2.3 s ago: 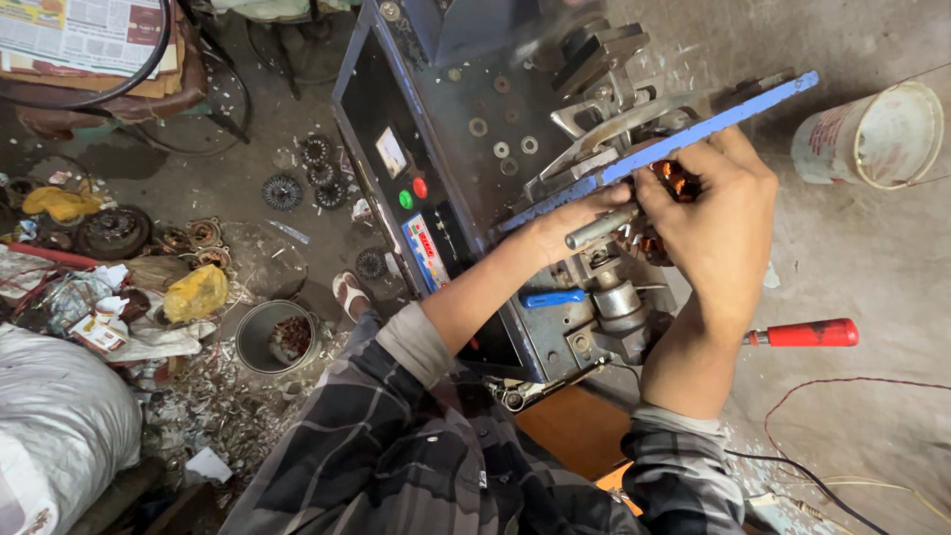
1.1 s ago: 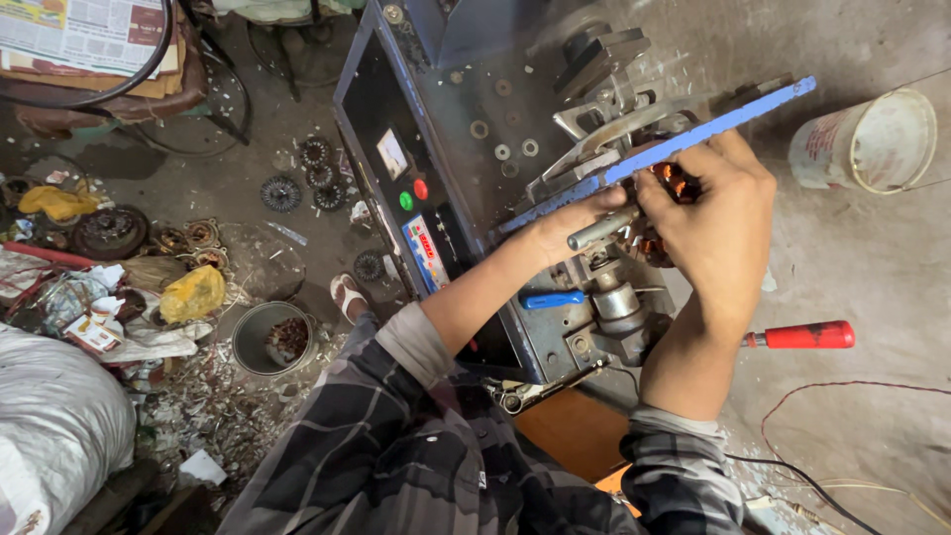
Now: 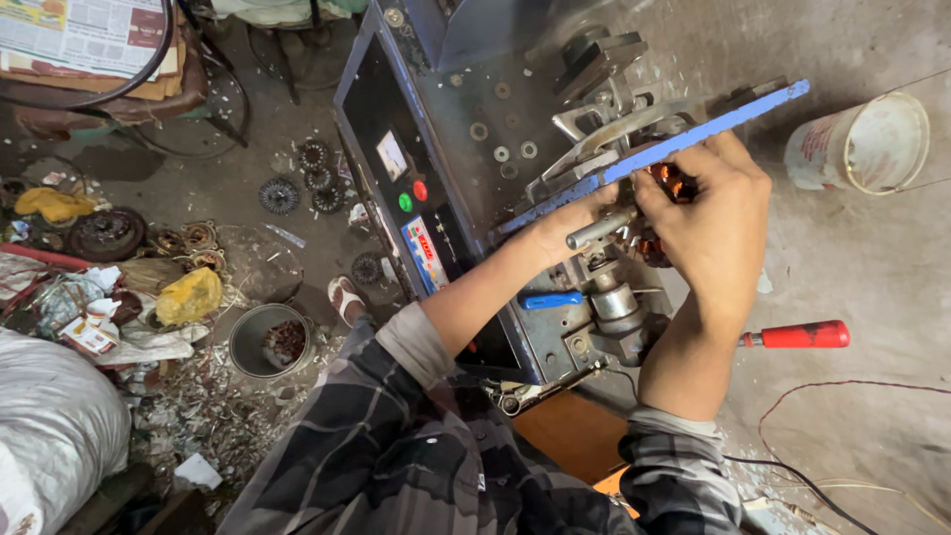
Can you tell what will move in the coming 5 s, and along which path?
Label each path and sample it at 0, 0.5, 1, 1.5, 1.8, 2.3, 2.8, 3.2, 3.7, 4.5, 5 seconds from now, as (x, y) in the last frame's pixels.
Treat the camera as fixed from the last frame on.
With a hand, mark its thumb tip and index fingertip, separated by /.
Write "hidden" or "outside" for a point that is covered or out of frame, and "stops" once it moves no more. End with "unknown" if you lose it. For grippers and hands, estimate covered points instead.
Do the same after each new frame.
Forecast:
copper-wound stator on steel shaft: (663, 207) (661, 208) (659, 208) (656, 182) (655, 165) (653, 173) (628, 202) (641, 211) (644, 223) (651, 209) (637, 207)
perforated metal winding arm with counterweight: hidden hidden hidden hidden hidden (567, 12) (594, 9) (527, 42) (519, 36) stops
left hand: (616, 190)/(631, 178) (617, 193)/(629, 179) (616, 188)/(629, 178) (550, 257)/(576, 256) (445, 189)/(467, 178) (447, 27)/(460, 17) (542, 28)/(582, 24) (506, 101)/(490, 44) (554, 271)/(547, 230) (634, 238)/(616, 180) (612, 232)/(593, 167)
right hand: (643, 179)/(653, 143) (639, 182)/(649, 147) (637, 184)/(649, 150) (638, 158)/(642, 118) (633, 144)/(636, 105) (631, 151)/(638, 113) (615, 170)/(625, 136) (621, 187)/(629, 155) (629, 198)/(639, 160) (641, 186)/(663, 151) (623, 197)/(660, 163)

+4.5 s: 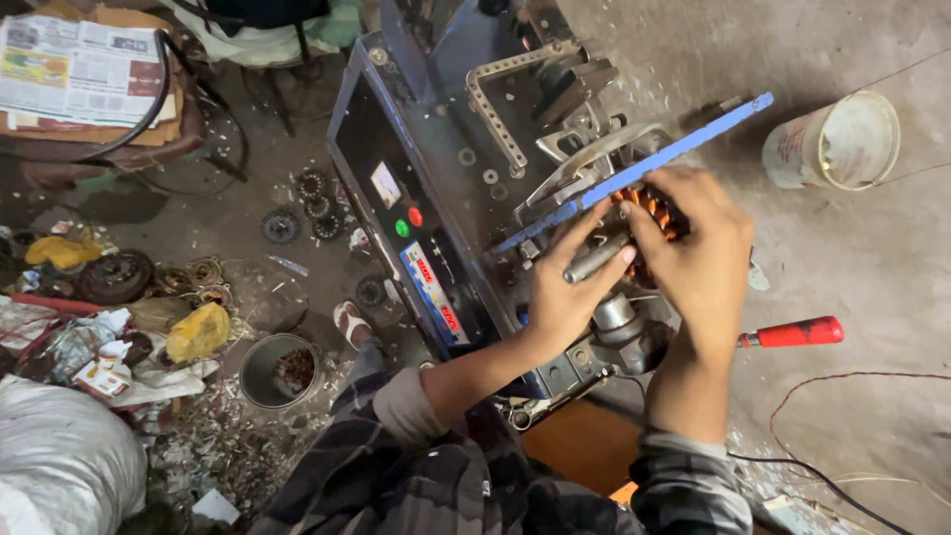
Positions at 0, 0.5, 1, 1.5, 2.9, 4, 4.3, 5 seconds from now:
left hand: (628, 256)/(606, 202) (607, 251)/(583, 191) (593, 218)/(614, 209) (588, 200)/(614, 195) (399, 247)/(396, 230) (616, 215)/(633, 192) (606, 225)/(629, 198) (613, 211)/(628, 197)
right hand: (630, 208)/(648, 175) (615, 217)/(647, 183) (641, 221)/(654, 201) (631, 204)/(641, 183) (625, 202)/(634, 184) (627, 202)/(625, 167) (632, 204)/(631, 173) (624, 222)/(631, 194)

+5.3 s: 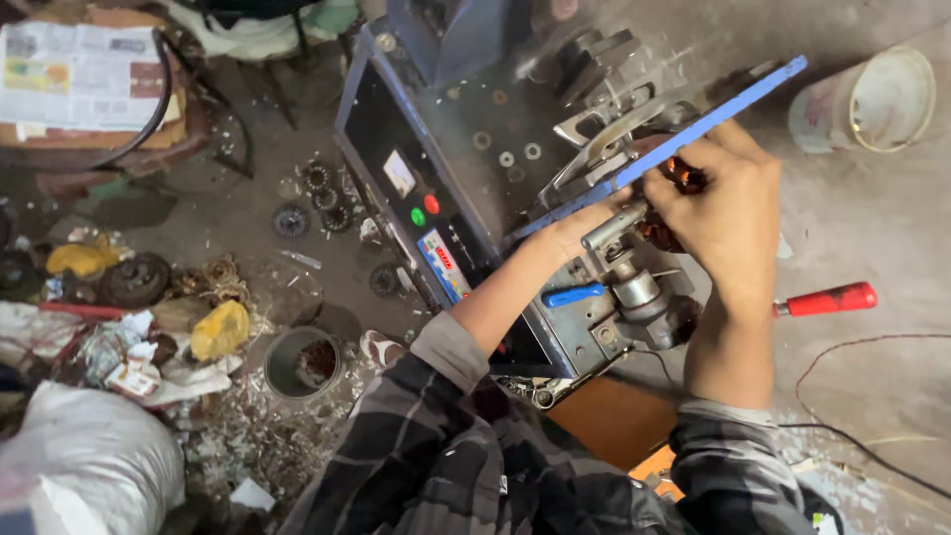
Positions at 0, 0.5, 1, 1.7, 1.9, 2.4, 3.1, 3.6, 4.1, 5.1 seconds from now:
copper-wound stator on steel shaft: (664, 196) (647, 185) (650, 181) (666, 190) (666, 192) (672, 192) (672, 192) (675, 191) (677, 200) (681, 198)
left hand: (626, 184)/(634, 163) (599, 169)/(615, 156) (606, 175)/(626, 163) (628, 181)/(639, 162) (622, 186)/(631, 173) (634, 179)/(645, 162) (634, 179)/(646, 160) (638, 179)/(649, 165) (630, 182)/(637, 163) (637, 187)/(639, 164)
right hand: (658, 172)/(651, 142) (640, 155)/(639, 115) (647, 156)/(647, 115) (669, 165)/(672, 131) (670, 168)/(673, 135) (670, 173)/(671, 133) (671, 171)/(672, 131) (669, 174)/(667, 132) (674, 180)/(680, 145) (678, 171)/(677, 143)

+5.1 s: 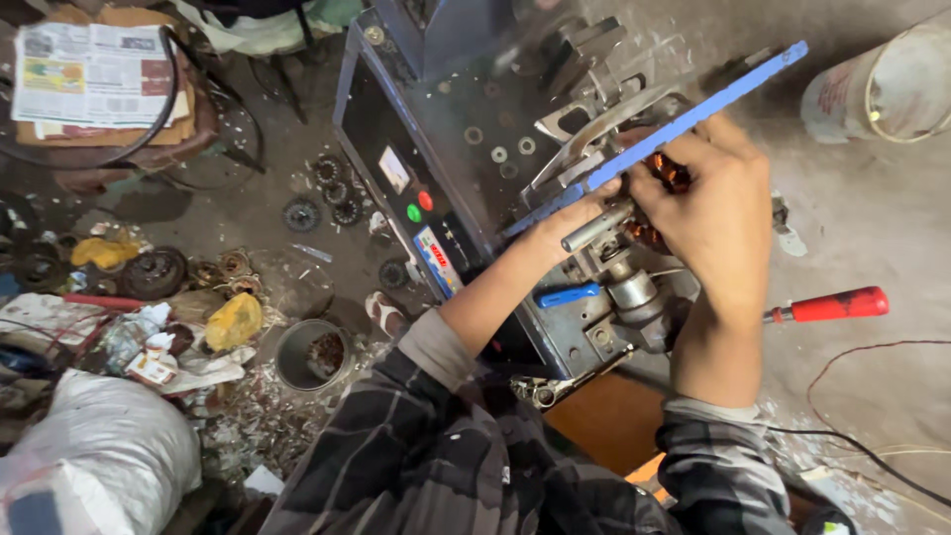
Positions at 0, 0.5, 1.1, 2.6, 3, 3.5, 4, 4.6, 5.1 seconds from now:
left hand: (615, 185)/(618, 160) (615, 176)/(624, 157) (617, 184)/(628, 167) (623, 181)/(630, 161) (617, 177)/(631, 155) (592, 179)/(623, 151) (594, 178)/(627, 154) (615, 177)/(630, 155) (618, 181)/(632, 166)

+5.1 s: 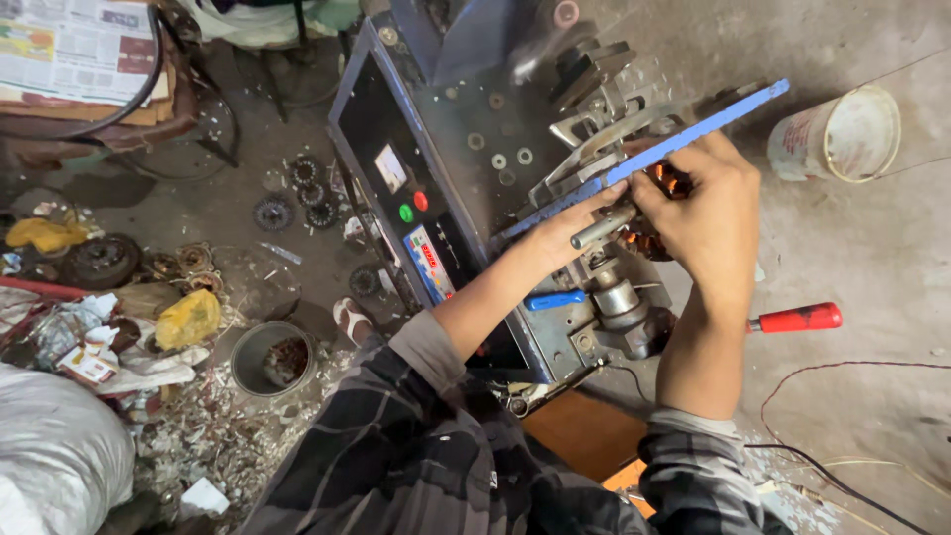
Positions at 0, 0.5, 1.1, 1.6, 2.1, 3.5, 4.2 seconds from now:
copper-wound stator on steel shaft: (658, 204) (645, 199) (643, 210) (645, 214) (656, 204) (655, 226) (672, 219)
perforated metal winding arm with counterweight: hidden hidden outside (623, 35) (650, 8) stops
left hand: (614, 189)/(626, 178) (575, 315)/(603, 310) outside (495, 34)/(503, 24) (587, 259)/(575, 213) (634, 261)/(619, 182) (622, 188)/(648, 184)
right hand: (639, 180)/(637, 142) (627, 175)/(629, 132) (626, 185)/(635, 147) (627, 192)/(635, 152) (633, 184)/(641, 144) (654, 219)/(664, 204) (674, 203)/(685, 182)

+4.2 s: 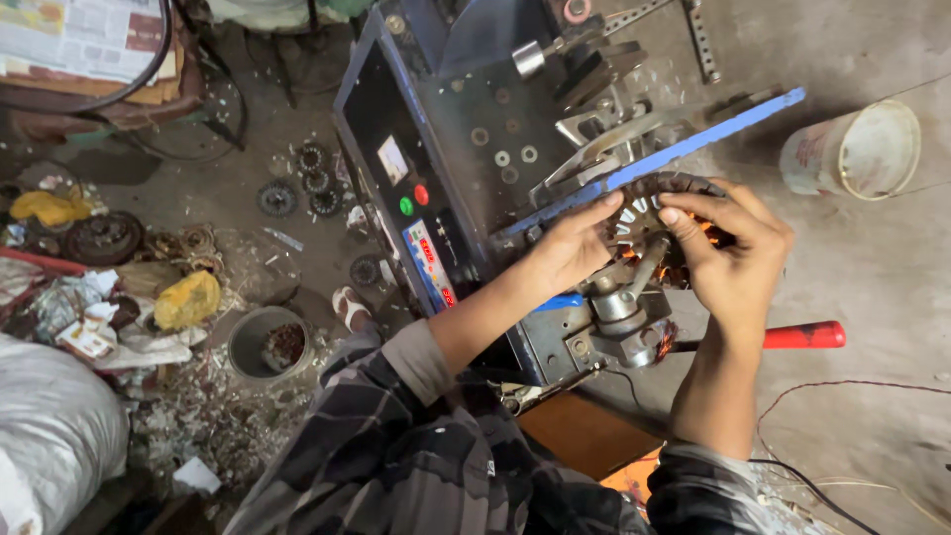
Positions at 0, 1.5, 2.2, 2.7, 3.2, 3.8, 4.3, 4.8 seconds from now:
copper-wound stator on steel shaft: (663, 230) (649, 208) (646, 218) (657, 213) (661, 210) (661, 213) (664, 224) (638, 217)
left hand: (614, 195)/(642, 192) (405, 264)/(391, 235) (471, 273)/(485, 258) (615, 197)/(631, 175) (619, 196)/(633, 179) (620, 197)/(632, 181) (625, 208)/(635, 183) (608, 198)/(618, 179)
right hand: (664, 214)/(677, 193) (638, 187)/(651, 169) (637, 193)/(639, 164) (636, 192)/(637, 160) (642, 184)/(641, 153) (646, 191)/(656, 162) (652, 208)/(667, 184) (624, 191)/(630, 162)

